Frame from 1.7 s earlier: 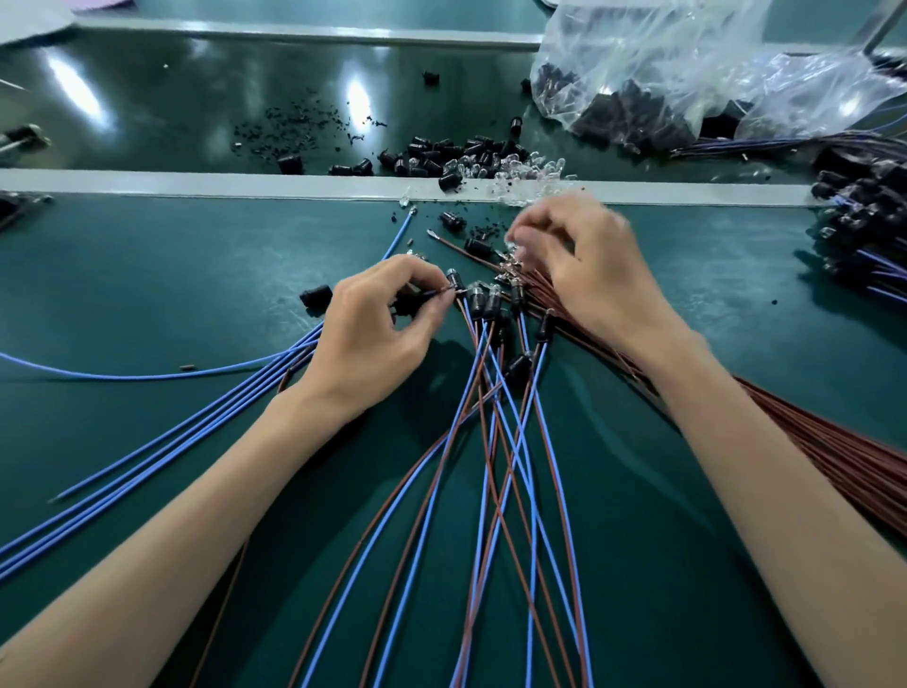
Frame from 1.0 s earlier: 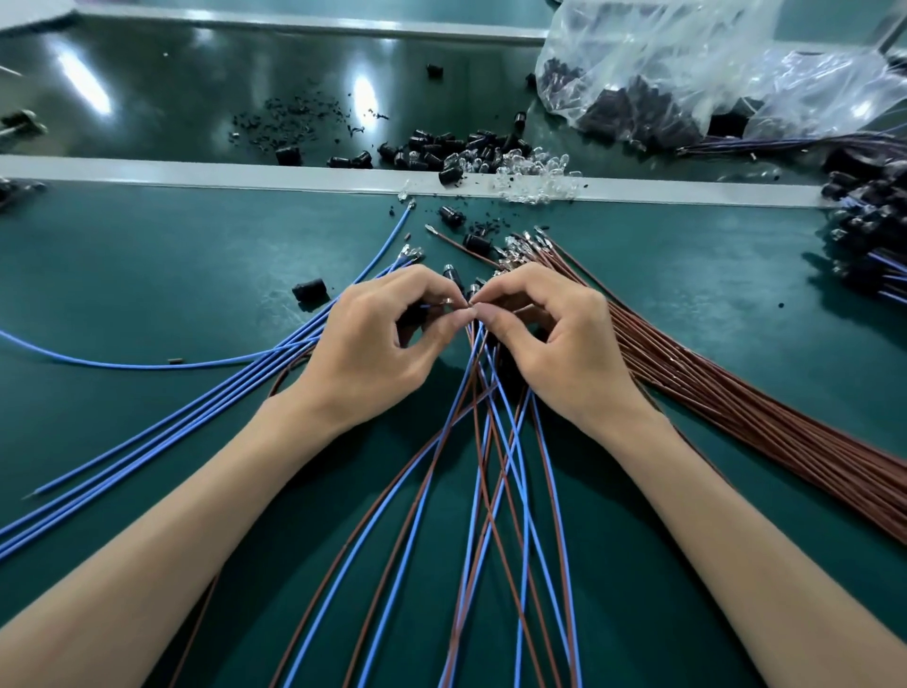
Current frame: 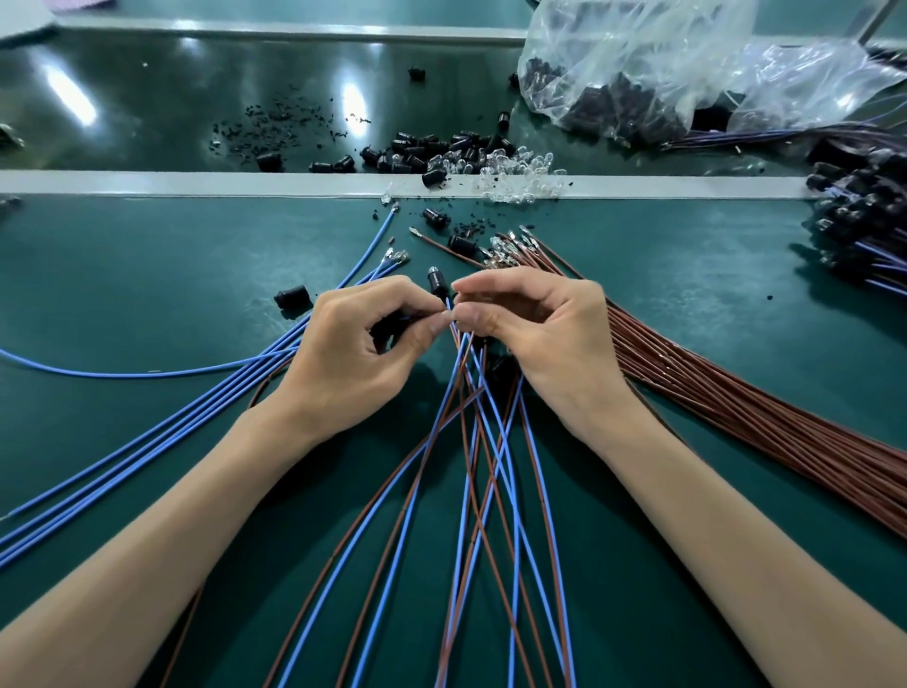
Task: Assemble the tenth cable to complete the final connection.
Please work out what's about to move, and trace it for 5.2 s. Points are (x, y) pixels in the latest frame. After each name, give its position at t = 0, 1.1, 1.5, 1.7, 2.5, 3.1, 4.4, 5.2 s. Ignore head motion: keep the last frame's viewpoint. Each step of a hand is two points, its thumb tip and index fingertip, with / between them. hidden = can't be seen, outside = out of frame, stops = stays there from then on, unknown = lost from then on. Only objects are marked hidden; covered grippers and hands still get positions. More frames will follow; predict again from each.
black socket with blue and brown leads: (397, 325) (386, 322) (389, 325) (384, 323) (390, 315) (400, 330) (410, 360) (396, 361)
small clear bulb: (453, 308) (446, 309) (446, 309) (446, 309) (447, 310) (451, 311) (444, 342) (450, 328)
left hand: (450, 315)/(446, 316) (444, 310)/(447, 323) (448, 313)/(444, 327) (444, 310)/(443, 326) (429, 294)/(432, 294) (432, 293)/(431, 306) (451, 326)/(445, 358) (433, 327)/(436, 350)
right hand: (448, 312)/(455, 282) (450, 312)/(443, 284) (456, 305)/(447, 297) (455, 305)/(439, 292) (450, 316)/(450, 290) (451, 311)/(457, 290) (443, 337)/(444, 301) (441, 329)/(441, 297)

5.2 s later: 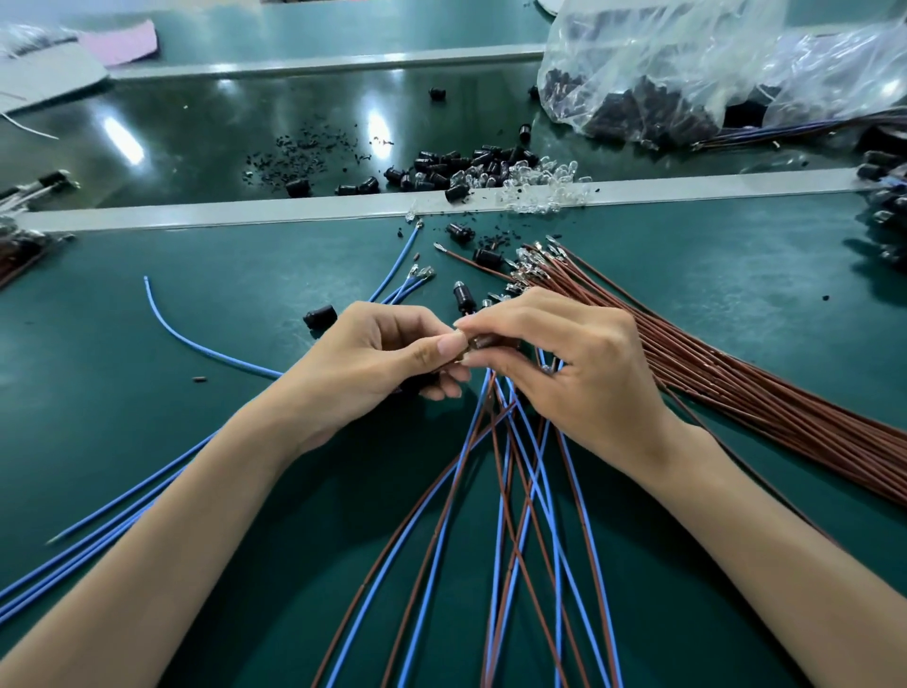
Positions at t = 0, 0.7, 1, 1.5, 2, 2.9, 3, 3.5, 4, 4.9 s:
black socket with blue and brown leads: (425, 379) (430, 356) (435, 350) (454, 345) (444, 346) (447, 364) (451, 363) (461, 383) (462, 384) (479, 365)
small clear bulb: (479, 343) (476, 342) (495, 328) (486, 330) (477, 337) (476, 361) (484, 365) hidden hidden hidden
left hand: (461, 343)/(465, 367) (470, 350)/(472, 357) (456, 364)/(424, 372) (462, 351)/(440, 346) (451, 343)/(430, 346) (454, 363)/(438, 376) (461, 369)/(438, 386) (453, 382)/(435, 414) (454, 374)/(440, 408) (528, 298)/(528, 345)
right hand: (470, 345)/(469, 312) (469, 349)/(468, 320) (487, 331)/(488, 309) (478, 342)/(477, 316) (470, 351)/(472, 325) (464, 373)/(466, 343) (463, 374)/(456, 338) (440, 408)/(431, 361) (441, 391)/(450, 374) (588, 227)/(575, 214)

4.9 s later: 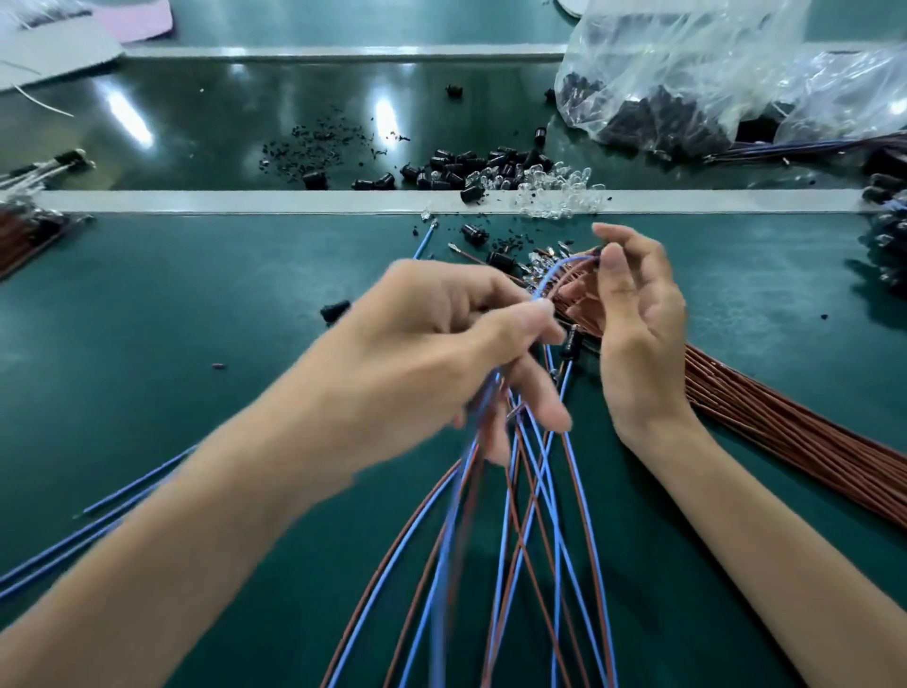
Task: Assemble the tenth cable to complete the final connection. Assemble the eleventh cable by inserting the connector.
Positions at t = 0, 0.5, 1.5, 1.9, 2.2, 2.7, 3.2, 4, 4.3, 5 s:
black socket with blue and brown leads: (499, 372) (496, 373) (457, 421) stops
black plastic socket: hidden hidden (466, 334) (470, 341) (497, 340) (510, 375) (511, 379) (441, 310) (448, 313) (459, 332)
brown wire with metal terminal: hidden hidden hidden (628, 325) (603, 253) (504, 287) (627, 251) (673, 260) (685, 265) (680, 276)
left hand: (549, 312)/(546, 356) (486, 399)/(462, 413) (485, 338)/(459, 329) (489, 340)/(465, 338) (496, 345)/(491, 350) (513, 364)/(526, 390) (510, 386)/(506, 383) (460, 321)/(445, 304) (462, 326)/(454, 315) (472, 334)/(480, 337)
right hand: (604, 242)/(592, 228) (534, 241)/(527, 233) (576, 298)/(585, 284) (603, 307)/(613, 316) (592, 221)/(585, 246) (536, 239)/(517, 242) (488, 290)/(477, 310) (522, 275)/(540, 267) (512, 284)/(528, 279) (498, 299)/(509, 297)

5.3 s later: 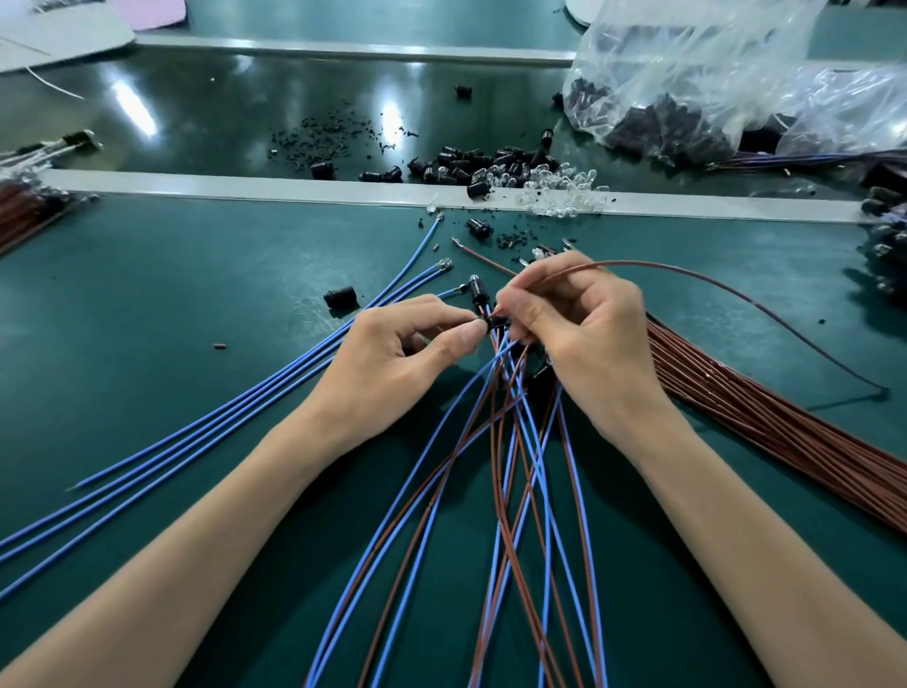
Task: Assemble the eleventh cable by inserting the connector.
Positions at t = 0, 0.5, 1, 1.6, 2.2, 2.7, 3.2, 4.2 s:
black plastic socket: (475, 323) (480, 340) (473, 336) (479, 335) (482, 327) (478, 325) (410, 301) (429, 317)
brown wire with metal terminal: (680, 271) (665, 254) (592, 264) (534, 274) (437, 390) (417, 420) (349, 488) (373, 464)
blue wire with metal terminal: (227, 438) (227, 438) (227, 438) (227, 438) (227, 438) (227, 438) (227, 438) (468, 345)
left hand: (485, 329)/(496, 334) (494, 342)/(502, 351) (491, 335)/(502, 346) (496, 334)/(501, 344) (490, 335)/(496, 342) (494, 330)/(499, 333) (445, 311)/(399, 320) (465, 332)/(437, 348)
right hand: (493, 295)/(504, 296) (518, 259)/(521, 307) (482, 296)/(489, 326) (556, 233)/(531, 265) (485, 290)/(471, 315) (476, 302)/(471, 313) (488, 291)/(483, 302) (607, 233)/(584, 259)

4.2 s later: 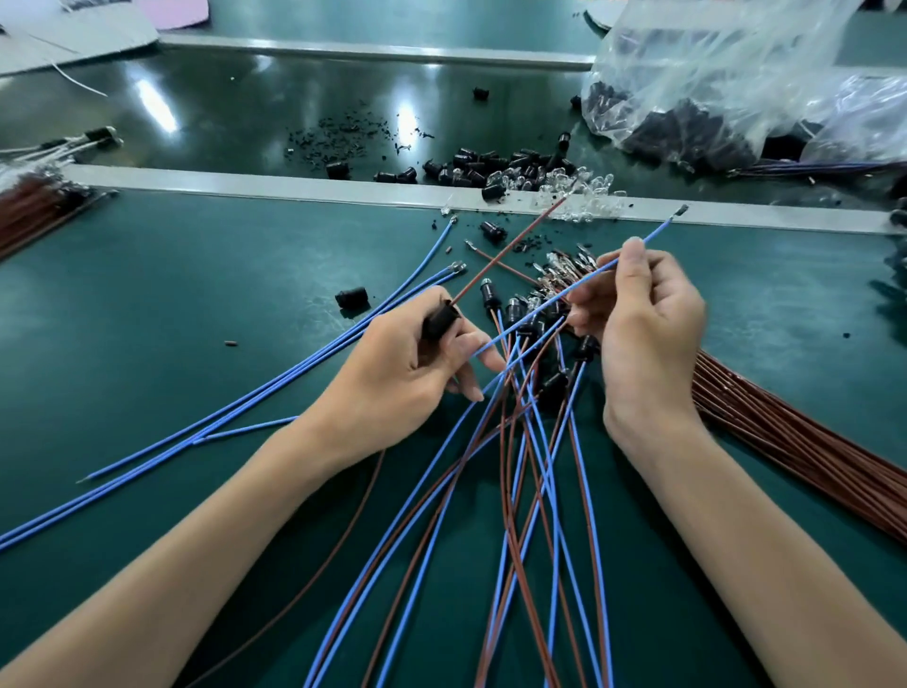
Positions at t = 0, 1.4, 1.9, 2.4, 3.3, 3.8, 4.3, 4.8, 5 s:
black plastic socket: (439, 321) (442, 314) (451, 335) (458, 342) (480, 346) (482, 347) (453, 363) (461, 336) (463, 342)
brown wire with metal terminal: (378, 468) (352, 478) (359, 475) (368, 477) (387, 479) (387, 481) (353, 496) (328, 495) (323, 481)
blue wire with metal terminal: (479, 350) (647, 235) (691, 242) (693, 260) (611, 196) (588, 248) (505, 329) (355, 478) (319, 513)
left hand: (476, 336)/(447, 352) (464, 310)/(448, 349) (480, 332)/(471, 362) (489, 339)/(486, 368) (500, 337)/(508, 380) (504, 340)/(507, 378) (503, 349)/(486, 369) (494, 333)/(498, 349) (502, 337)/(508, 348)
right hand: (624, 239)/(599, 266) (542, 265)/(556, 259) (522, 278)/(535, 273) (477, 318)/(485, 319) (543, 257)/(510, 269) (549, 256)/(527, 284) (542, 260)/(513, 289) (552, 254)/(515, 257) (533, 271)/(509, 287)

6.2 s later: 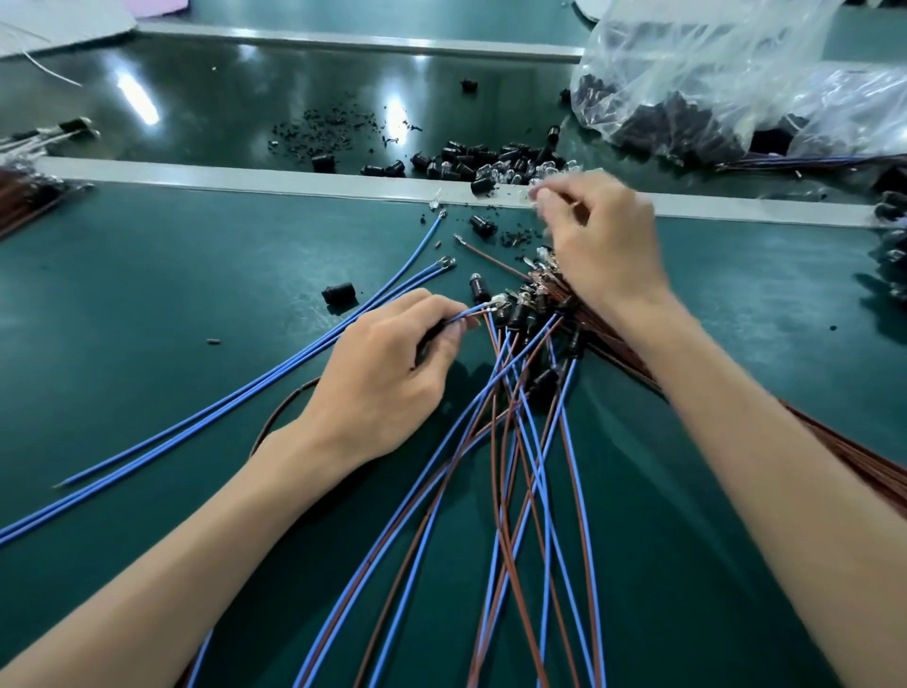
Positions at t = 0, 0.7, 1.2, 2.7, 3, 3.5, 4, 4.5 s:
black plastic socket: (429, 338) (415, 338) (409, 340) (405, 335) (406, 336) (406, 336) (407, 338) (394, 326)
blue wire with metal terminal: (453, 318) (443, 319) (439, 319) (432, 311) (433, 313) (432, 308) (435, 310) (417, 294)
small clear bulb: (537, 193) (496, 292) (492, 314) (480, 324) (481, 324) (482, 319) (483, 320) (485, 312)
left hand: (463, 320)/(473, 319) (469, 311)/(477, 307) (480, 325)/(481, 332) (477, 314)/(469, 341) (480, 315)/(469, 341) (485, 321)/(478, 332) (484, 318)/(477, 323) (470, 307)/(472, 313)
right hand: (543, 190)/(527, 196) (514, 290)/(485, 280) (487, 318)/(485, 320) (475, 332)/(474, 295) (480, 325)/(478, 290) (480, 323)/(480, 304) (481, 317)/(475, 308) (482, 325)/(487, 287)

